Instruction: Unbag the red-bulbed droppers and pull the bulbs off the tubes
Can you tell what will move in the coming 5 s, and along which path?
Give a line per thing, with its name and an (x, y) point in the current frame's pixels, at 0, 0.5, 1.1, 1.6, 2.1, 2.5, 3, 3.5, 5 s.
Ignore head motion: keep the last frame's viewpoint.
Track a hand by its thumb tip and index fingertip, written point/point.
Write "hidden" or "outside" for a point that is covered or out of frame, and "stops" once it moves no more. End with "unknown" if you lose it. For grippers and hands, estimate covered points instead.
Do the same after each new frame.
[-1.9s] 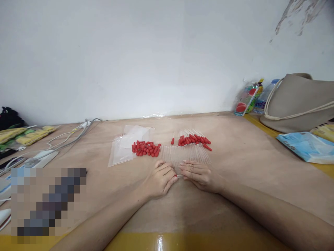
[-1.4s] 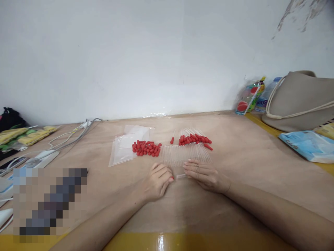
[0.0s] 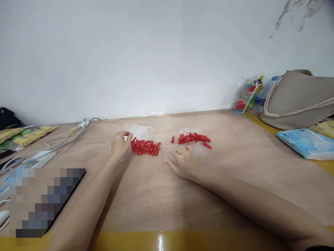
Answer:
red rubber bulb: (173, 140) (174, 138) (171, 165) (174, 168) (175, 171) (175, 173) (157, 152) (133, 133) hidden
clear dropper tube: (174, 132) (175, 131) (182, 164) (180, 167) (180, 171) (181, 173) (186, 157) (172, 151) hidden
left hand: (132, 135)/(131, 135) (176, 137)/(171, 139) (168, 168)/(168, 168) (177, 171)/(177, 164) (177, 172)/(177, 171) (176, 174)/(176, 173) (154, 155)/(158, 150) (133, 135)/(130, 133) (178, 133)/(177, 138)
right hand: (167, 160)/(173, 158) (194, 160)/(191, 159) (187, 170)/(182, 155) (184, 171)/(177, 166) (184, 174)/(178, 171) (187, 175)/(180, 172) (192, 160)/(187, 156) (173, 153)/(173, 156) (194, 159)/(192, 158)

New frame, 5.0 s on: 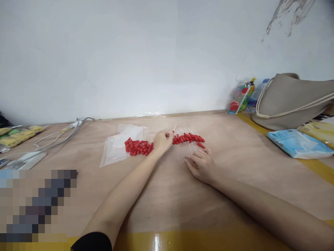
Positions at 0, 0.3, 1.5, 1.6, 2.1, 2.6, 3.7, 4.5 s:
red rubber bulb: (173, 133) (165, 159) (170, 172) (169, 175) (168, 178) (132, 139) hidden hidden
clear dropper tube: (175, 127) (177, 157) (174, 172) (174, 174) (175, 177) (177, 156) (164, 156) hidden
left hand: (172, 133)/(171, 138) (163, 160)/(161, 160) (170, 174)/(171, 173) (170, 175)/(171, 174) (169, 178)/(170, 177) (132, 141)/(134, 136) (135, 131)/(135, 131) (174, 137)/(172, 141)
right hand: (188, 159)/(186, 159) (185, 163)/(183, 146) (178, 175)/(173, 172) (179, 176)/(173, 172) (185, 178)/(177, 175) (184, 160)/(179, 157) (157, 166)/(163, 160) (185, 162)/(183, 162)

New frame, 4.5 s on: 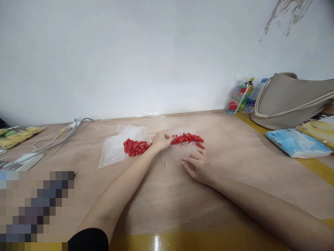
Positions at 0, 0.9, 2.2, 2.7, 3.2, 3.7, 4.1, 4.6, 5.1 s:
red rubber bulb: (173, 137) (166, 169) (159, 164) (119, 136) (122, 146) hidden hidden hidden hidden
clear dropper tube: (174, 132) (175, 169) (181, 162) (168, 153) (162, 156) hidden hidden hidden hidden
red rubber bulb: hidden hidden hidden hidden hidden hidden (174, 143) (174, 135) (165, 166)
clear dropper tube: hidden hidden hidden hidden hidden hidden (174, 134) (176, 130) (177, 166)
left hand: (173, 137)/(171, 141) (167, 174)/(169, 166) (156, 167)/(159, 163) (120, 137)/(116, 133) (122, 144)/(121, 146) (128, 138)/(126, 137) (176, 139)/(172, 140) (173, 136)/(172, 142) (160, 171)/(161, 169)
right hand: (184, 162)/(182, 162) (178, 171)/(172, 166) (188, 164)/(183, 161) (172, 154)/(170, 156) (161, 160)/(164, 160) (166, 160)/(170, 160) (187, 162)/(184, 160) (188, 159)/(185, 156) (179, 171)/(175, 158)

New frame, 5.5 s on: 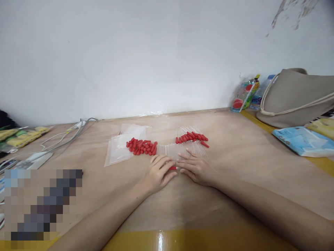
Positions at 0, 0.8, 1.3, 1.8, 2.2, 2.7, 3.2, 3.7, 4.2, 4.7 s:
red rubber bulb: (173, 168) (174, 176) (173, 177) (135, 136) (136, 140) hidden hidden hidden hidden hidden
clear dropper tube: (180, 168) (179, 176) (180, 176) (178, 148) (168, 155) hidden hidden hidden hidden hidden
red rubber bulb: hidden hidden hidden hidden hidden hidden (191, 134) (189, 135) (192, 152) (184, 163)
clear dropper tube: hidden hidden hidden hidden hidden hidden (184, 130) (182, 131) (179, 152) (177, 164)
left hand: (174, 173)/(175, 164) (174, 177)/(174, 177) (170, 177)/(172, 175) (134, 139)/(135, 134) (143, 138)/(140, 139) (167, 166)/(169, 155) (171, 166)/(167, 152) (174, 172)/(171, 151) (174, 164)/(173, 147) (175, 166)/(178, 163)
right hand: (182, 170)/(176, 166) (189, 177)/(178, 174) (196, 176)/(183, 173) (184, 153)/(179, 148) (170, 155)/(171, 157) (180, 155)/(180, 153) (190, 133)/(192, 137) (192, 133)/(192, 136) (195, 152)/(193, 153) (182, 166)/(180, 161)

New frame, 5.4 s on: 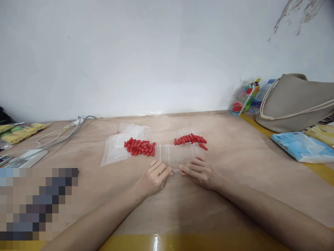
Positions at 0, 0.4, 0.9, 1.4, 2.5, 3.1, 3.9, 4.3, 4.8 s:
red rubber bulb: (182, 172) (213, 138) (209, 144) (207, 146) hidden hidden hidden hidden hidden
clear dropper tube: (176, 171) (155, 145) (157, 153) hidden hidden hidden hidden hidden hidden
red rubber bulb: hidden hidden hidden hidden (200, 130) (180, 165) (180, 174) (212, 137) (211, 141)
clear dropper tube: hidden hidden hidden hidden (192, 125) (172, 167) (174, 173) (153, 146) (155, 153)
left hand: (170, 172)/(171, 172) (149, 153)/(154, 144) (157, 156)/(159, 154) (158, 158)/(159, 155) (158, 158)/(160, 154) (171, 169)/(174, 165) (171, 177)/(174, 174) (150, 154)/(154, 143) (152, 154)/(156, 155)
right hand: (186, 173)/(179, 170) (213, 140)/(210, 137) (207, 144)/(209, 146) (210, 140)/(211, 141) (204, 132)/(201, 130) (180, 173)/(177, 160) (183, 177)/(176, 174) (211, 138)/(208, 134) (212, 141)/(213, 142)

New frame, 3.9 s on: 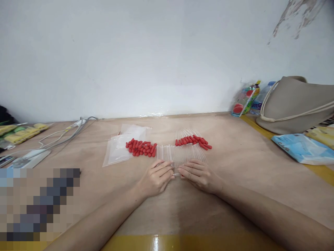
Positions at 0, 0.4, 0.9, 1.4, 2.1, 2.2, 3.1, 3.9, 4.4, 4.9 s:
red rubber bulb: (182, 175) (213, 138) (212, 143) (213, 145) hidden hidden hidden hidden hidden hidden
clear dropper tube: (175, 174) (155, 147) (157, 154) hidden hidden hidden hidden hidden hidden hidden
red rubber bulb: hidden hidden hidden hidden hidden hidden (198, 140) (178, 170) (181, 172) (213, 132)
clear dropper tube: hidden hidden hidden hidden hidden hidden (190, 135) (173, 170) (175, 171) (157, 148)
left hand: (172, 178)/(176, 175) (151, 155)/(155, 144) (154, 155)/(157, 156) (164, 162)/(164, 155) (160, 159)/(161, 156) (159, 159)/(161, 156) (160, 158)/(162, 148) (173, 169)/(175, 169) (173, 172)/(174, 171) (156, 154)/(161, 145)
right hand: (185, 178)/(177, 175) (212, 140)/(209, 135) (213, 142)/(214, 143) (213, 141)/(211, 142) (205, 142)/(206, 142) (205, 142)/(206, 143) (198, 144)/(198, 142) (178, 171)/(175, 168) (184, 173)/(177, 171) (213, 134)/(210, 131)

